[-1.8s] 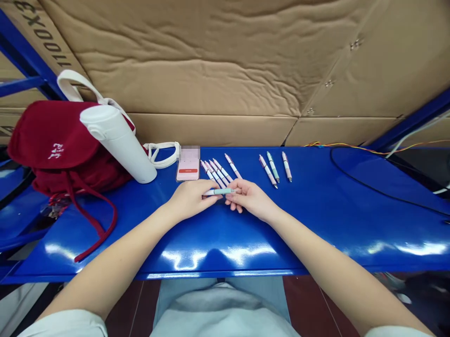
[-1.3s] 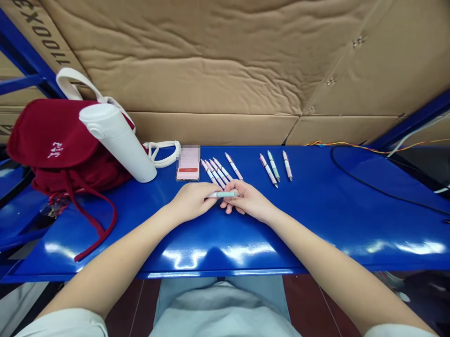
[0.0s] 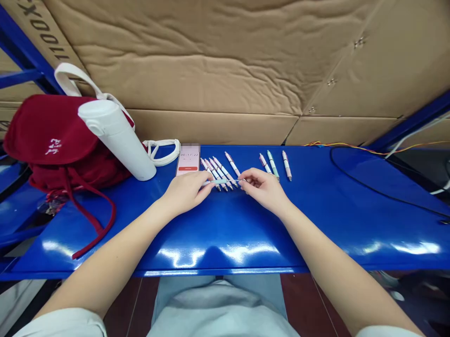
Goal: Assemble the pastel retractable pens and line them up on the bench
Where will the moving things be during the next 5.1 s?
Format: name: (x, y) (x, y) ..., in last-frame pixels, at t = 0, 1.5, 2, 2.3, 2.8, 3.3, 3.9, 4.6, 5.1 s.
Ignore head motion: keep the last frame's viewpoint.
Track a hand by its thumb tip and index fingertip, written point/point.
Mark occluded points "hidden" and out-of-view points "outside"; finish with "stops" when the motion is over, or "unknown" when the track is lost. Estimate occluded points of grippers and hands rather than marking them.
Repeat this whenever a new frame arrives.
light blue pastel pen: (217, 183) (220, 189) (220, 188) (222, 191) (222, 189) (223, 188) (225, 190) (224, 190) (234, 159)
left hand: (213, 184)/(211, 183) (218, 192)/(216, 189) (216, 191)/(215, 189) (218, 191)/(218, 190) (218, 191)/(218, 189) (219, 190)/(218, 190) (219, 193)/(218, 191) (220, 192)/(219, 190) (208, 176)/(209, 157)
right hand: (239, 182)/(240, 182) (230, 191)/(232, 191) (234, 191)/(236, 186) (233, 185)/(234, 188) (233, 185)/(235, 196) (235, 189)/(235, 191) (233, 192)/(235, 191) (234, 190)/(232, 196) (250, 172)/(250, 183)

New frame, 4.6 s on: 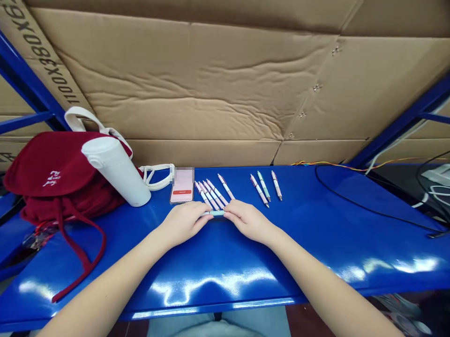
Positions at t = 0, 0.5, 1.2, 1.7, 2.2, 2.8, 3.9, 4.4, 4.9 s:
light blue pastel pen: (215, 213) (224, 183) (221, 190) stops
pink and lilac pastel pen: (259, 191) (259, 191) (258, 192) (216, 216) (216, 215) (214, 215) stops
left hand: (211, 216)/(211, 214) (199, 201)/(200, 182) (206, 214)/(207, 210) (211, 217)/(212, 215) (211, 219)/(210, 219) (209, 218)/(210, 217) (209, 217)/(210, 216) (209, 217)/(210, 216) (209, 218)/(208, 220)
right hand: (225, 213)/(224, 219) (239, 194)/(240, 205) (260, 196)/(264, 201) (219, 216)/(224, 220) (224, 213)/(229, 224) (223, 213)/(228, 220) (222, 215)/(225, 217) stops

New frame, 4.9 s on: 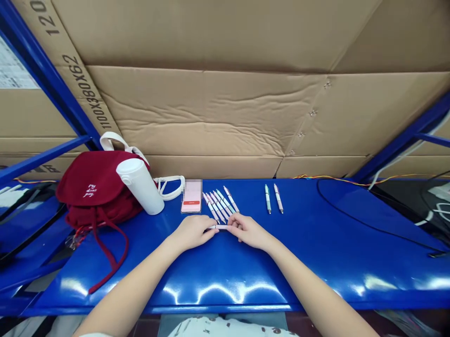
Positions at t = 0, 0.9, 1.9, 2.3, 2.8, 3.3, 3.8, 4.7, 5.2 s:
pink and lilac pastel pen: (219, 227) (217, 223) (222, 226) (218, 223) (215, 219) (217, 222) (217, 221) (219, 222) (221, 223)
left hand: (216, 229)/(215, 231) (215, 227)/(214, 225) (218, 228)/(222, 231) (218, 224)/(217, 223) (214, 219)/(212, 219) (215, 224)/(215, 222) (215, 223)/(215, 221) (216, 225)/(217, 223) (217, 226)/(218, 224)
right hand: (228, 227)/(230, 229) (233, 224)/(233, 222) (225, 230)/(224, 230) (234, 219)/(233, 220) (234, 218)/(233, 219) (229, 223)/(228, 224) (231, 223)/(237, 220) (229, 220)/(232, 227) (230, 222)/(232, 230)

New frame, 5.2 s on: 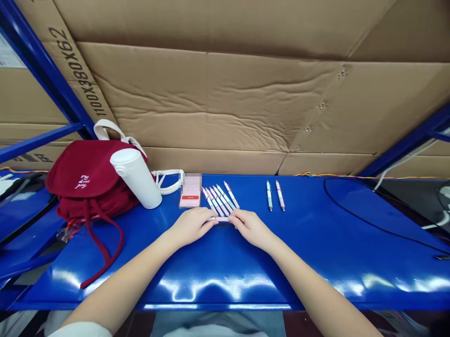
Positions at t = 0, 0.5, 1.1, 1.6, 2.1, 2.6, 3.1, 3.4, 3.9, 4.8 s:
pink and lilac pastel pen: (220, 219) (220, 219) (220, 222) (227, 203) stops
mint green pastel pen: (269, 196) (269, 196) (269, 196) (269, 196) (268, 195) (244, 189) (217, 226) stops
left hand: (216, 222)/(216, 220) (216, 222)/(216, 220) (218, 224)/(216, 221) (217, 219)/(218, 204) (215, 217)/(213, 209) (214, 226)/(217, 214) (216, 229)/(215, 226) (214, 233)/(215, 229) (215, 233)/(218, 229) (213, 230)/(218, 227)
right hand: (230, 218)/(231, 226) (229, 224)/(230, 221) (228, 223)/(229, 224) (243, 207)/(242, 216) (259, 199)/(266, 204) (252, 200)/(255, 210) (227, 222)/(231, 237) (223, 225)/(227, 238) (224, 231)/(227, 233) (226, 225)/(226, 231)

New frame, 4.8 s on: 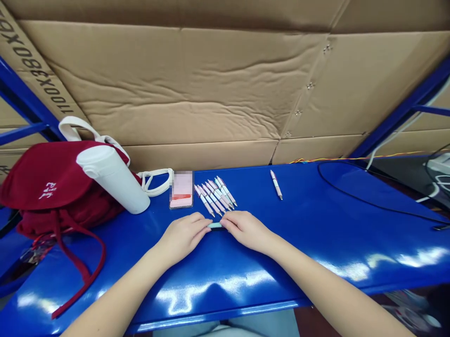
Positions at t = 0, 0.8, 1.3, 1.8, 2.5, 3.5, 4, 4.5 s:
mint green pastel pen: (214, 226) (207, 224) (206, 224) (201, 216) (204, 221) (209, 224) stops
left hand: (208, 228)/(213, 224) (208, 228)/(211, 224) (206, 226)/(211, 227) (201, 218)/(201, 212) (204, 223)/(204, 220) (208, 228)/(209, 225) stops
right hand: (222, 221)/(222, 227) (218, 225)/(219, 218) (216, 225)/(215, 224) (228, 213)/(227, 213) (225, 220)/(223, 221) (219, 226)/(222, 225) (219, 220)/(221, 227) (221, 220)/(224, 230)

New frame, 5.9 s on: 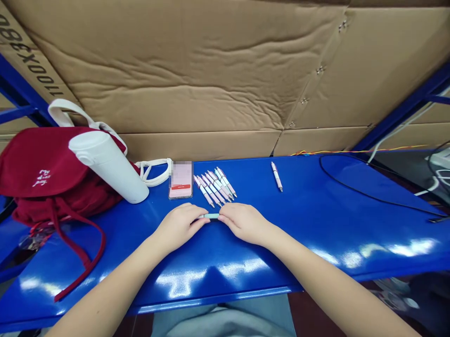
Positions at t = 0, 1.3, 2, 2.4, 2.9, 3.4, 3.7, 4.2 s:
mint green pastel pen: (212, 216) (229, 181) stops
pale pink pastel pen: (276, 176) (211, 209) (212, 217) (213, 218) (213, 218) (204, 213) (206, 217) (203, 214)
left hand: (208, 220)/(209, 215) (210, 217)/(214, 206) (209, 220)/(212, 218) (211, 222)/(213, 219) (210, 221)/(212, 219) (206, 217)/(206, 209) (208, 219)/(211, 221) (206, 216)/(209, 215)
right hand: (219, 216)/(223, 222) (222, 213)/(229, 220) (220, 220)/(224, 219) (218, 225)/(221, 220) (223, 218)/(223, 221) (231, 210)/(230, 212) (214, 223)/(214, 223) (226, 217)/(221, 214)

